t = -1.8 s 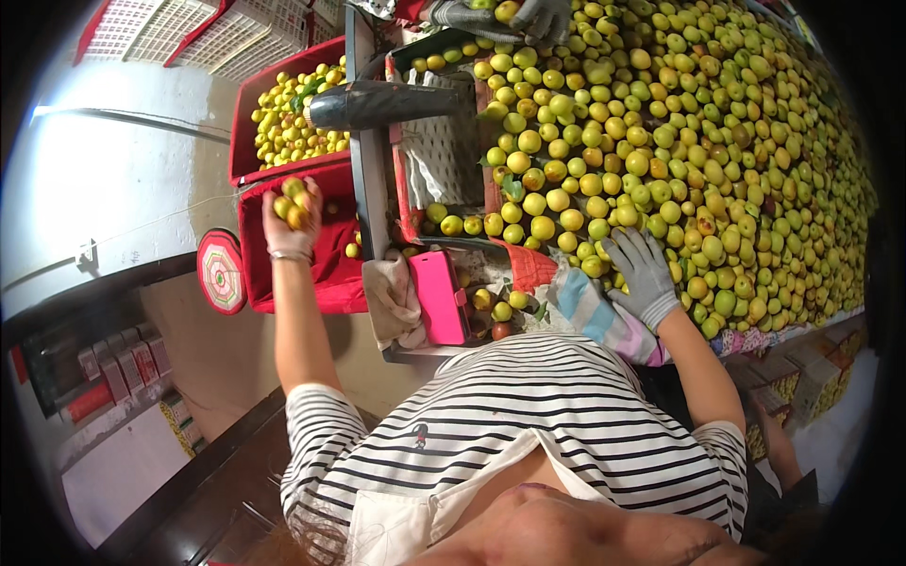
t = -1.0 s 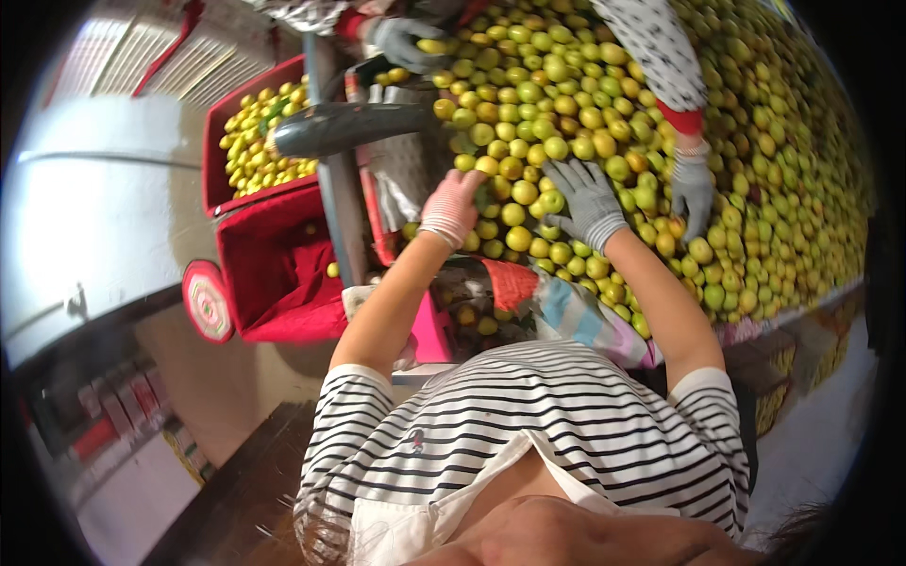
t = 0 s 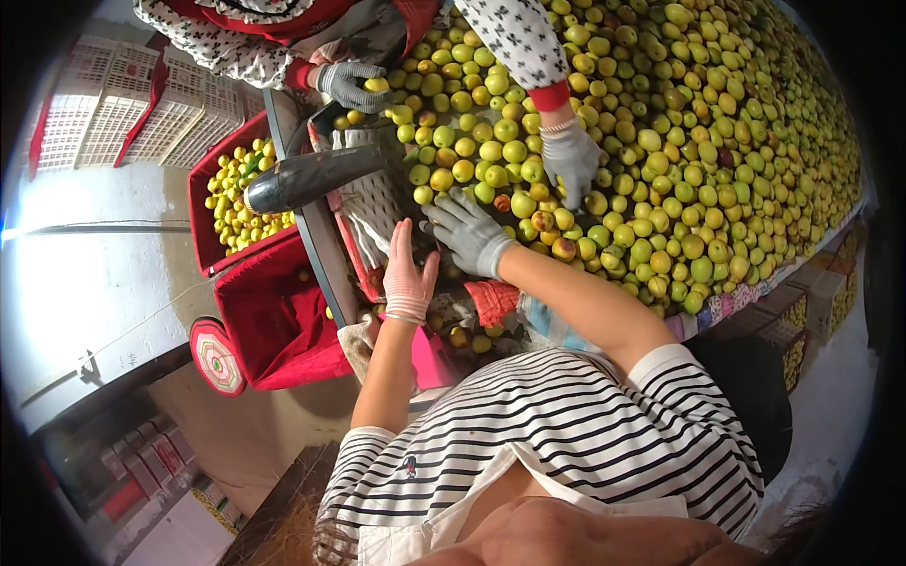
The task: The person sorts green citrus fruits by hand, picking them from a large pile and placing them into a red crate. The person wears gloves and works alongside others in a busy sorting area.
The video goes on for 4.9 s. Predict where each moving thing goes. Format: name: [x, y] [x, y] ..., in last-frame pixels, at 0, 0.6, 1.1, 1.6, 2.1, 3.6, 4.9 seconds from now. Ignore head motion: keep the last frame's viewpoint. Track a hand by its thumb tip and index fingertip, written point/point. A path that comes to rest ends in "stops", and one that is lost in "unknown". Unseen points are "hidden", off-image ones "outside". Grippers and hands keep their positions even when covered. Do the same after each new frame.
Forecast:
left hand: [434, 253]/[405, 218] [430, 251]/[407, 224] [419, 243]/[407, 224] [426, 248]/[419, 230] [439, 253]/[431, 234] [470, 225]/[472, 198] [397, 178]/[407, 172]
right hand: [446, 249]/[428, 221] [496, 155]/[492, 119] [507, 160]/[500, 135] [501, 197]/[505, 196] [377, 94]/[397, 80] [525, 254]/[538, 201] [477, 204]/[488, 165]

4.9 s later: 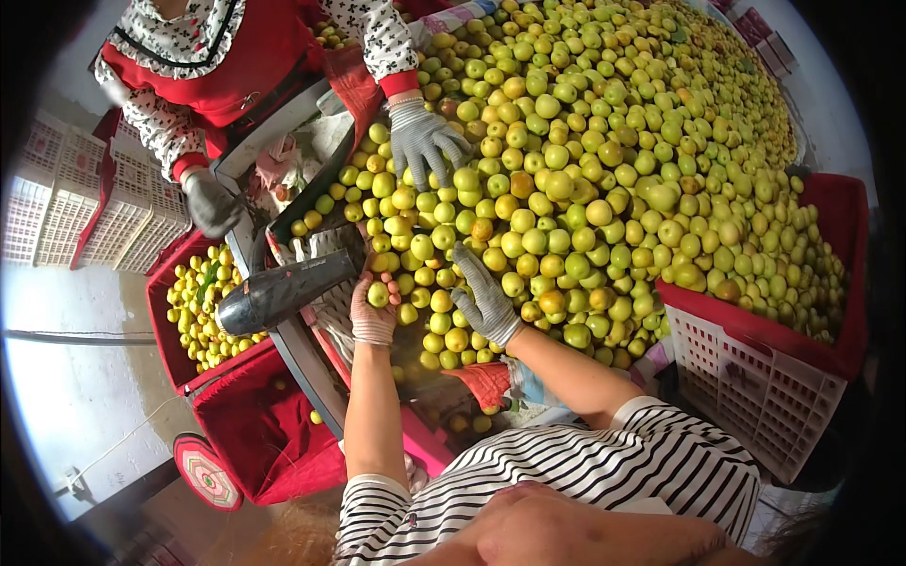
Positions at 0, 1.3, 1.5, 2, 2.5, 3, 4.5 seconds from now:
green citrus fruit: [378, 294] [389, 300] [389, 301] [402, 285] [395, 284] [398, 301] [378, 310]
left hand: [365, 276]/[372, 268] [371, 273]/[379, 257] [372, 273]/[378, 256] [381, 264]/[386, 250] [378, 264]/[387, 255] [387, 279]/[381, 262] [362, 293]/[359, 278]
right hand: [453, 292]/[457, 251] [443, 114]/[434, 96] [433, 109]/[423, 91] [439, 134]/[426, 119] [310, 271]/[285, 237] [494, 361]/[476, 345] [439, 338]/[422, 314]

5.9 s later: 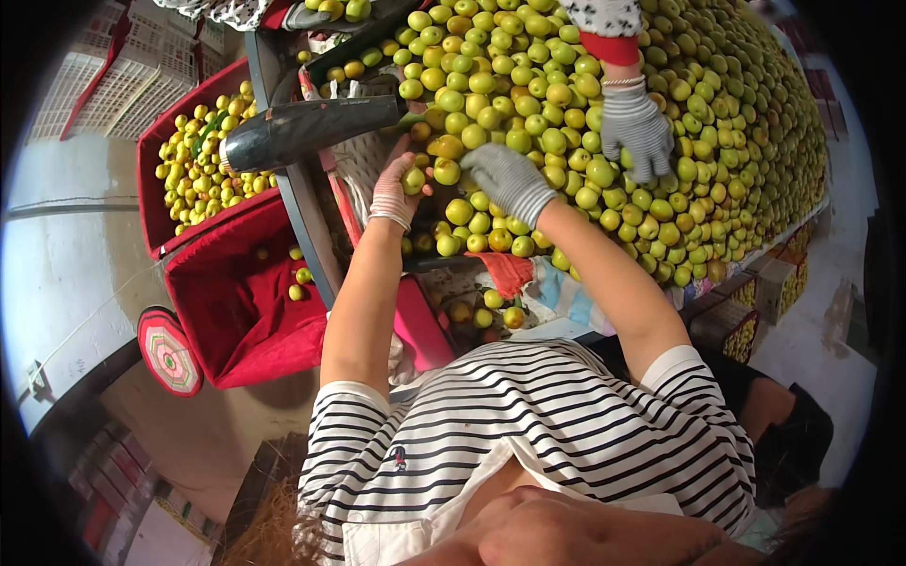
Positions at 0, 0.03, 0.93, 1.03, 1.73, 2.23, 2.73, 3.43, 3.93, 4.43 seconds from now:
right hand: [468, 181]/[463, 172] [470, 170]/[465, 159] [498, 112]/[486, 90] [494, 112]/[485, 100] [499, 162]/[491, 150] [520, 205]/[508, 194] [505, 207]/[505, 199] [230, 143]/[237, 114] [457, 85]/[456, 67] [346, 57]/[320, 65]

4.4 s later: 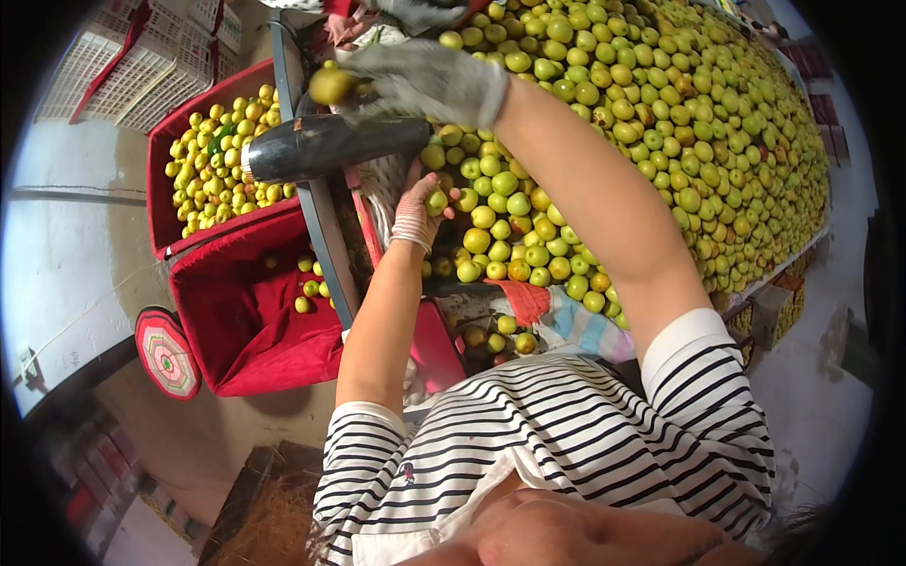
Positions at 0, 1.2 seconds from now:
left hand: [431, 174]/[437, 172] [412, 173]/[410, 156]
right hand: [384, 76]/[356, 81] [582, 120]/[573, 109]

